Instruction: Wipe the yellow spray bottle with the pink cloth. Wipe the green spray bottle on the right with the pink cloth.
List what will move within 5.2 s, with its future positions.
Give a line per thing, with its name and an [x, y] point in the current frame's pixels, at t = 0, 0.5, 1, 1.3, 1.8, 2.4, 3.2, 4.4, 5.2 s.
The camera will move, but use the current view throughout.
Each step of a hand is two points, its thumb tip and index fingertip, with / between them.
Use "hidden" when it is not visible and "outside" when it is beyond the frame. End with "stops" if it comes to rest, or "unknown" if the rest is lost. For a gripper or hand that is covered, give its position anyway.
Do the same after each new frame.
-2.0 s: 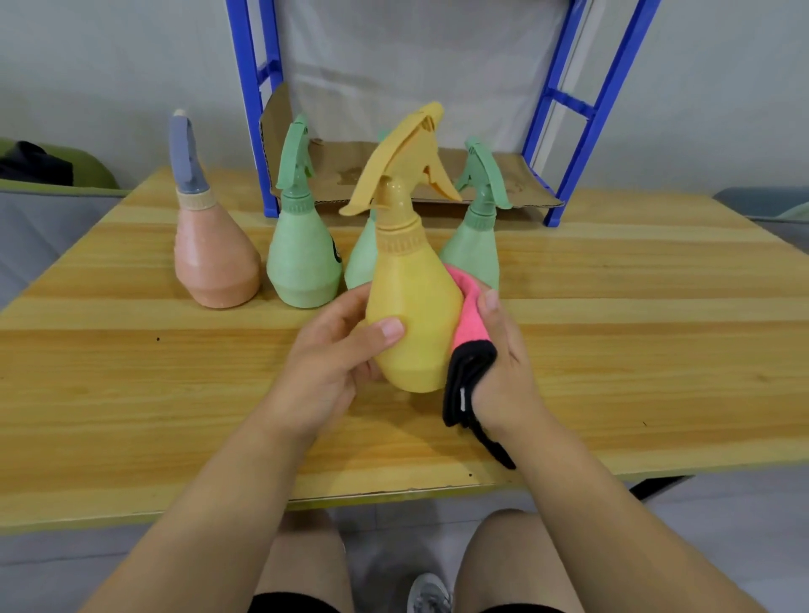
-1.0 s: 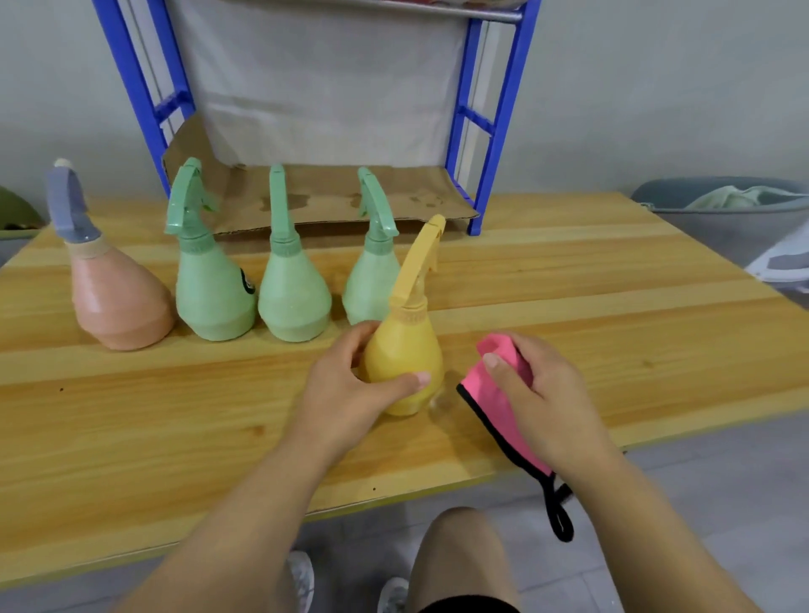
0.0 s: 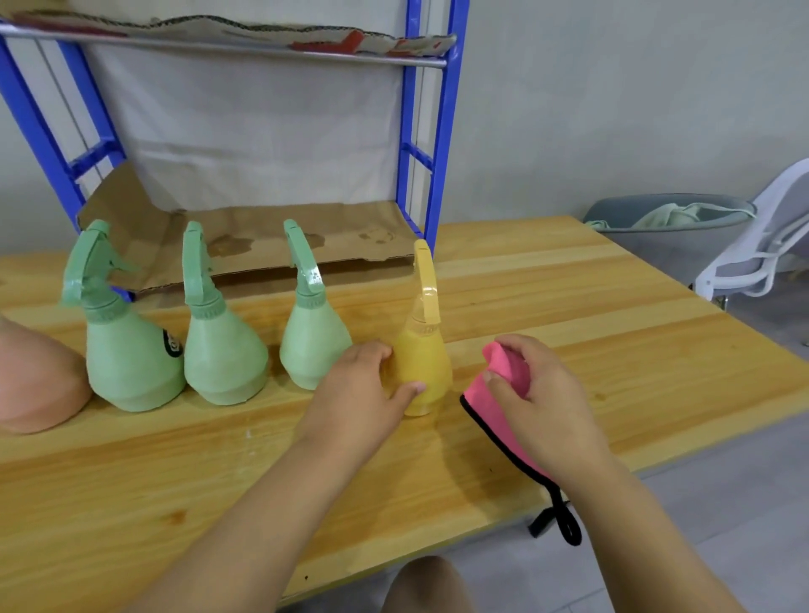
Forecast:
yellow spray bottle: [421, 344] [434, 307] [389, 294] stops
pink cloth with black trim: [496, 407] [498, 393] [441, 389] [426, 376] [412, 384] [354, 367] [324, 405] [338, 390] [301, 436]
green spray bottle: [313, 320] [313, 320] [313, 320] [321, 322] [315, 361] [295, 410] [286, 413] [267, 402] [254, 402]
left hand: [424, 381]/[392, 347] [428, 357]/[404, 323] [327, 335]/[298, 307] [334, 297]/[307, 281] [331, 340]/[319, 324] [302, 393]/[304, 360] [288, 394]/[294, 371] [259, 348]/[271, 321] [252, 349]/[276, 336]
right hand: [486, 367]/[488, 331] [489, 357]/[492, 324] [431, 338]/[431, 312] [415, 334]/[420, 296] [404, 326]/[402, 310] [335, 310]/[333, 296] [298, 360]/[270, 349] [333, 329]/[325, 298] [304, 358]/[306, 352]

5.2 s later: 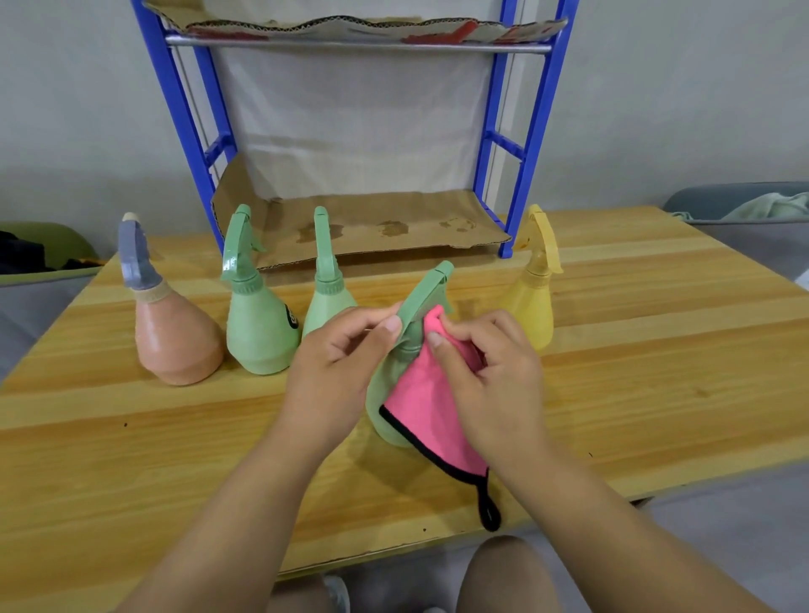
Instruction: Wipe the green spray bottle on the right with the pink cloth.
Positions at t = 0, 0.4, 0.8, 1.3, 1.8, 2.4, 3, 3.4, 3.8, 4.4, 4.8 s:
pink cloth with black trim: [430, 402] [440, 376] [450, 383] [471, 386] [473, 384] [515, 399] [496, 411] [456, 404] [423, 408] [392, 434] [387, 446]
green spray bottle: [397, 367] [397, 371] [406, 369] [406, 369] [406, 370] [432, 378] [413, 384] [403, 374] [388, 371] [401, 337] [401, 343]
left hand: [401, 319]/[421, 308] [416, 323]/[423, 312] [421, 320]/[428, 288] [412, 314]/[426, 288] [409, 314]/[426, 284] [435, 313]/[443, 275] [435, 346]/[435, 313] [381, 336]/[387, 292] [380, 337]/[388, 291] [369, 333]/[387, 293] [368, 332]/[385, 287]
right hand: [433, 331]/[432, 326] [445, 307]/[447, 308] [450, 318]/[453, 316] [463, 320]/[457, 303] [462, 320]/[452, 307] [513, 329]/[497, 314] [500, 352]/[487, 319] [446, 333]/[446, 313] [416, 338]/[414, 325] [386, 372]/[385, 366] [377, 385]/[373, 383]

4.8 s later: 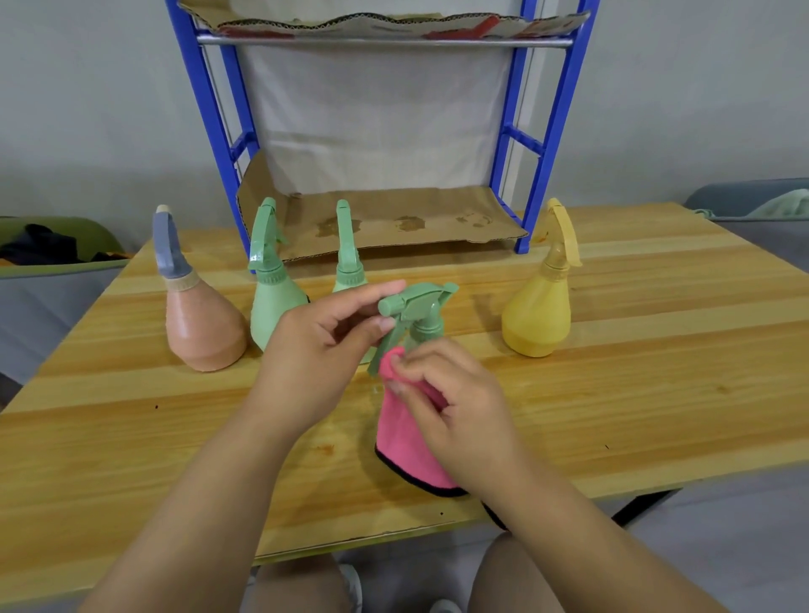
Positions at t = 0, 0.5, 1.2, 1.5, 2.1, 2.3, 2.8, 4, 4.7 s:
pink cloth with black trim: [407, 430] [443, 402] [450, 401] [431, 422] [411, 391] [404, 404] [390, 410] [400, 432] [432, 445]
green spray bottle: [422, 330] [410, 359] [416, 360] [395, 367] [378, 366] [370, 363] [359, 369] [371, 389] [376, 395]
left hand: [391, 319]/[408, 276] [426, 314]/[415, 285] [409, 305]/[418, 270] [412, 308]/[418, 271] [411, 326]/[409, 277] [391, 323]/[399, 283] [380, 336]/[388, 282] [383, 364]/[383, 331] [383, 371]/[379, 337]
right hand: [398, 371]/[394, 369] [439, 335]/[444, 302] [445, 343]/[436, 329] [423, 363]/[419, 334] [411, 322]/[399, 298] [400, 342]/[385, 319] [391, 349]/[383, 319] [407, 372]/[405, 340] [433, 380]/[410, 350]

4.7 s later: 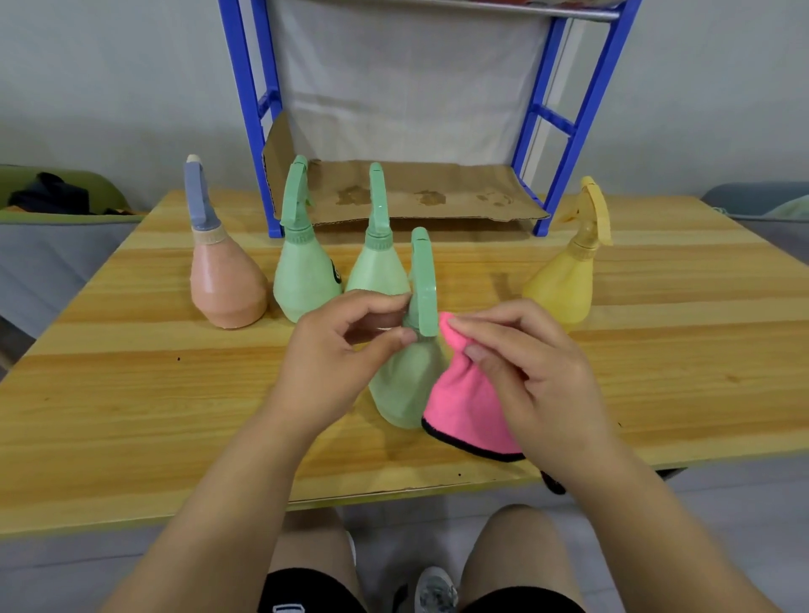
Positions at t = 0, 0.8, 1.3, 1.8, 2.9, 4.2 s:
pink cloth with black trim: [465, 404] [435, 383] [447, 352] [447, 329] [491, 302] [489, 303]
green spray bottle: [411, 354] [412, 330] [421, 307] [428, 289] [465, 282] [472, 282]
left hand: [417, 332]/[417, 297] [426, 369]/[420, 302] [433, 350]/[413, 273] [415, 325]/[410, 270] [452, 331]/[435, 287] [458, 344]/[433, 275]
right hand: [469, 342]/[448, 311] [425, 366]/[444, 303] [452, 317]/[459, 261] [459, 274]/[439, 231] [470, 272]/[471, 223] [498, 262]/[492, 234]

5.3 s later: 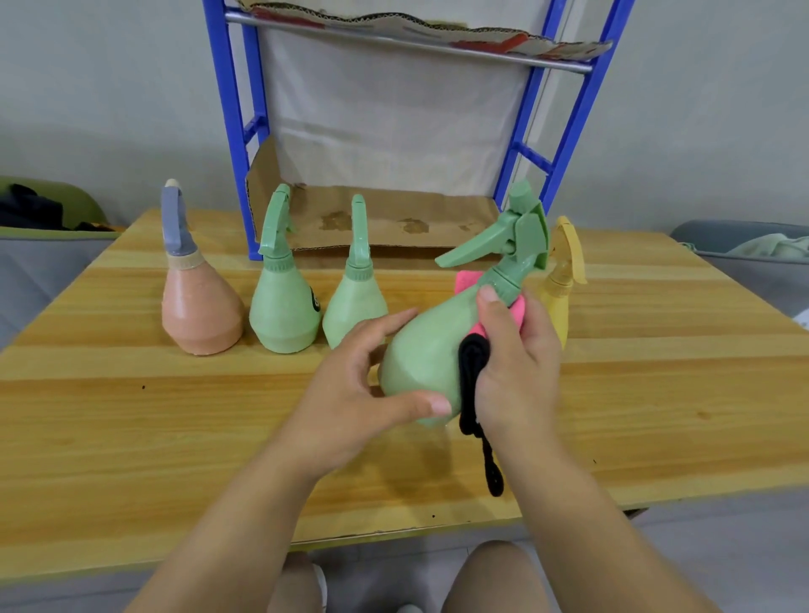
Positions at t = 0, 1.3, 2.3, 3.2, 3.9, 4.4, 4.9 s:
pink cloth with black trim: [477, 339] [492, 342] [490, 347] [486, 349] [514, 356] [512, 358] [481, 344]
green spray bottle: [458, 322] [473, 313] [442, 266] [459, 267] [476, 252] [469, 246] [451, 252]
left hand: [452, 406]/[426, 310] [464, 401]/[444, 304] [437, 323]/[423, 287] [425, 316]/[437, 280] [473, 321]/[439, 270] [468, 318]/[434, 281] [467, 324]/[435, 280]
right hand: [482, 286]/[467, 288] [492, 289]/[465, 268] [511, 296]/[469, 271] [514, 296]/[485, 265] [537, 281]/[476, 277] [543, 267]/[486, 274] [517, 285]/[479, 266]

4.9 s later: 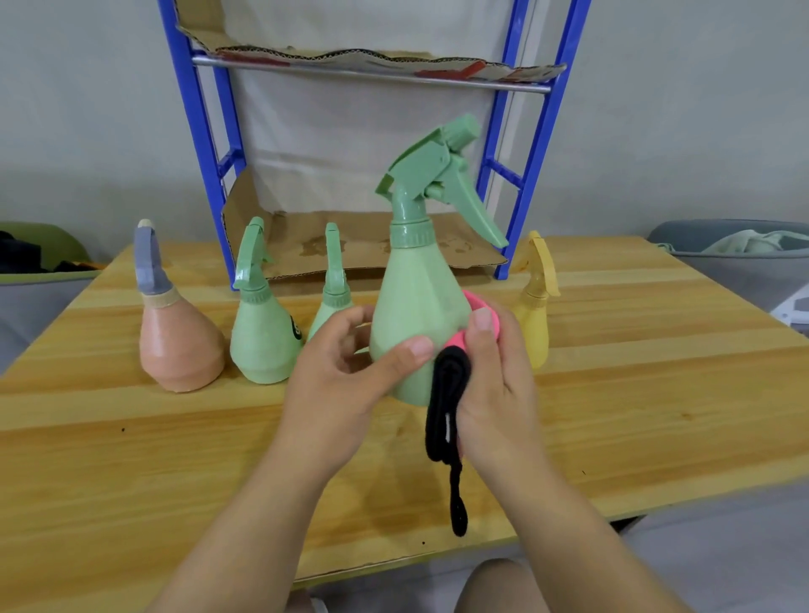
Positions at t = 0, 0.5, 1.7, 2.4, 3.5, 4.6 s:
pink cloth with black trim: [453, 367] [457, 377] [457, 375] [466, 390] [457, 447] [510, 409]
green spray bottle: [417, 278] [429, 288] [425, 303] [394, 300] [385, 319] [426, 368]
left hand: [435, 349]/[405, 306] [438, 350]/[414, 299] [444, 363]/[432, 312] [446, 377]/[417, 302] [431, 373]/[394, 320] [445, 397]/[399, 356]
right hand: [481, 307]/[447, 289] [486, 306]/[450, 293] [465, 312]/[444, 280] [500, 312]/[440, 302] [462, 348]/[422, 400] [504, 359]/[499, 376]

